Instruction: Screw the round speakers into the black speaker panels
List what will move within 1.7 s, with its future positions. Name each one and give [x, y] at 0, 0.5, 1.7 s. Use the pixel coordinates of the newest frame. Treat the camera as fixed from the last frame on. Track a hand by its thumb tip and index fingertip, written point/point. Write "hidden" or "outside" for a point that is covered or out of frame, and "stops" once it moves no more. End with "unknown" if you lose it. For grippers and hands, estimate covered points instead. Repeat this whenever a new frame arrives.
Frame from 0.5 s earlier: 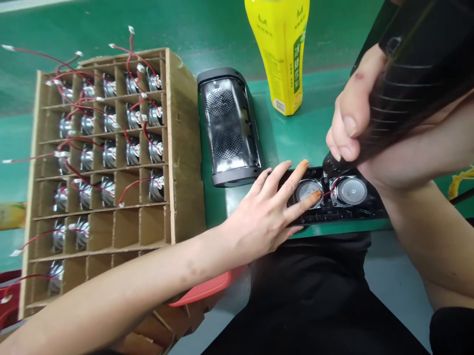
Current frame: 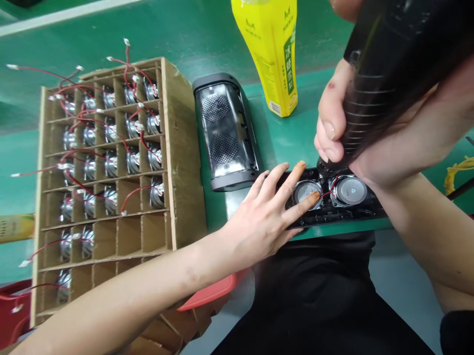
black electric screwdriver: hidden [392, 74] [347, 75]

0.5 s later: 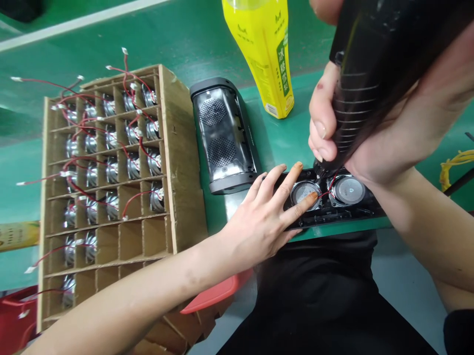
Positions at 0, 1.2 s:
black electric screwdriver: [378, 74] [334, 76]

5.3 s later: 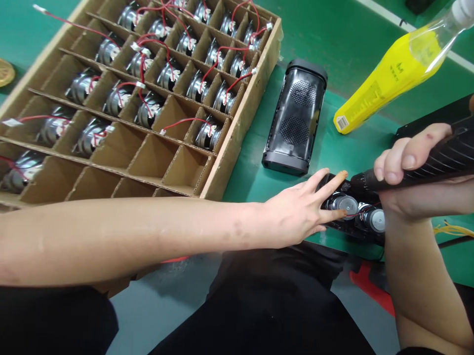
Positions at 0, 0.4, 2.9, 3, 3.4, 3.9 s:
black electric screwdriver: [430, 161] [439, 155] hidden hidden hidden outside
left hand: [322, 226]/[346, 213] [321, 224]/[347, 210] [318, 224]/[345, 211] [320, 227]/[344, 212] [341, 191]/[331, 194] [344, 189]/[335, 185]

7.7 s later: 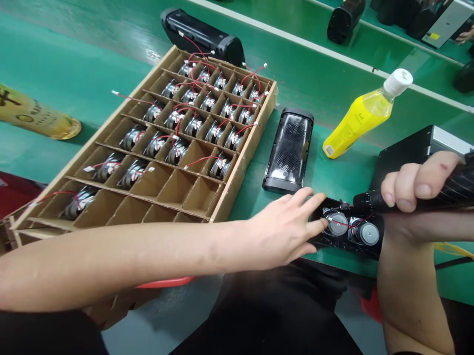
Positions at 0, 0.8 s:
black electric screwdriver: [426, 192] [394, 180]
left hand: [314, 245]/[323, 219] [311, 247]/[334, 221]
right hand: outside outside/[408, 133]

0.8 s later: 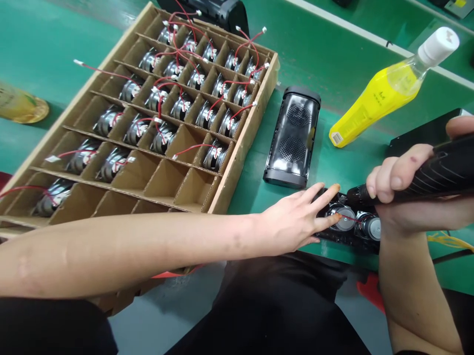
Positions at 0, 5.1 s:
left hand: [315, 241]/[341, 215] [137, 153]/[113, 134]

